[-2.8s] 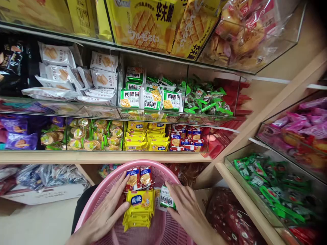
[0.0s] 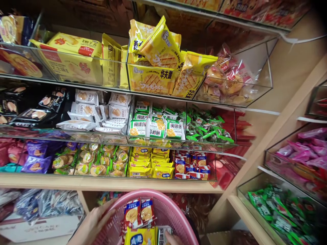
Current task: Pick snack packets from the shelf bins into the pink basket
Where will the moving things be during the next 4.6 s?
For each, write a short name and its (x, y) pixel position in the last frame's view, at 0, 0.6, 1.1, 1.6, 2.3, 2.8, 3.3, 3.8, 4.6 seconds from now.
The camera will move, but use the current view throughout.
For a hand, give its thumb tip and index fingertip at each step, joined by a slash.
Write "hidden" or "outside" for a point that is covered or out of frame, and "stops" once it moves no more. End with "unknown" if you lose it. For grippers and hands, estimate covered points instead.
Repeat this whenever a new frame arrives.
green and white cracker packet: (143, 107) (143, 107) (143, 107) (143, 107) (145, 106) (147, 105) (158, 157) (177, 240) (166, 244)
left hand: (113, 210)/(118, 200) (114, 210)/(120, 203) (123, 210)/(126, 199) (124, 214)/(125, 203) (124, 217)/(125, 206) (124, 216)/(126, 205) (125, 211)/(128, 205) stops

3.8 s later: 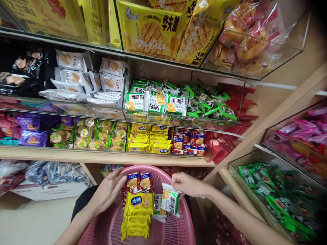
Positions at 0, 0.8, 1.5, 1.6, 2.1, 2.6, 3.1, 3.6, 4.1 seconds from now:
green and white cracker packet: (170, 200) (161, 203) (160, 205) (159, 204) (158, 199) (157, 199) (158, 194) stops
right hand: (174, 188)/(175, 189) (165, 188)/(162, 191) (159, 222)/(155, 185) (161, 223)/(157, 184) (165, 212)/(159, 180) (169, 205)/(158, 179) (166, 184)/(162, 163) (163, 83)/(159, 80) (166, 87)/(163, 78)

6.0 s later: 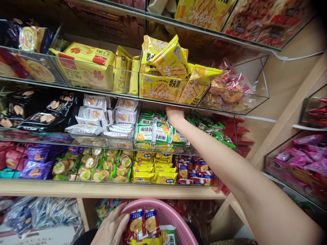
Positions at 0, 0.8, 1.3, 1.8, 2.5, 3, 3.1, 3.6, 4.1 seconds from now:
green and white cracker packet: hidden (162, 111) (164, 116) (176, 182) (174, 231) (185, 232) (187, 236) (184, 241) (177, 238)
left hand: (124, 218)/(129, 210) (124, 219)/(128, 208) (123, 221)/(129, 211) (126, 211)/(131, 204) (171, 218)/(167, 198) (189, 222)/(183, 206) (191, 225)/(185, 208) outside/(196, 213) outside/(182, 211)
right hand: (170, 112)/(167, 111) (169, 112)/(164, 110) (174, 117)/(166, 113) (191, 201)/(178, 195) (193, 244)/(184, 238) (206, 239)/(200, 218) (202, 238)/(198, 218) (190, 241)/(190, 223) outside/(194, 227)

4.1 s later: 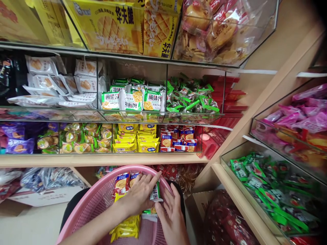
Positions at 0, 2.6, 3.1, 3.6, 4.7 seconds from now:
green and white cracker packet: (155, 192) hidden hidden (122, 198) (122, 198)
green and white cracker packet: hidden hidden (136, 81) (130, 77) (118, 180)
right hand: (160, 202)/(169, 184) (141, 82)/(146, 83) (137, 71)/(139, 74) (142, 74)/(139, 70) (137, 159)/(140, 167)

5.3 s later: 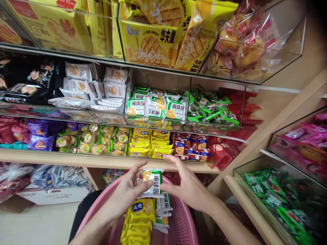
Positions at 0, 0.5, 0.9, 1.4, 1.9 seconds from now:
green and white cracker packet: (152, 183) (166, 188) (167, 196) (163, 194) (162, 193)
left hand: (154, 180)/(148, 162) (166, 186)/(161, 166) (121, 170)/(121, 162) (101, 177)/(101, 172) (103, 182)/(104, 179)
right hand: (160, 186)/(163, 157) (165, 201)/(158, 167) (170, 210)/(160, 176) (165, 209)/(155, 174) (163, 211)/(155, 173)

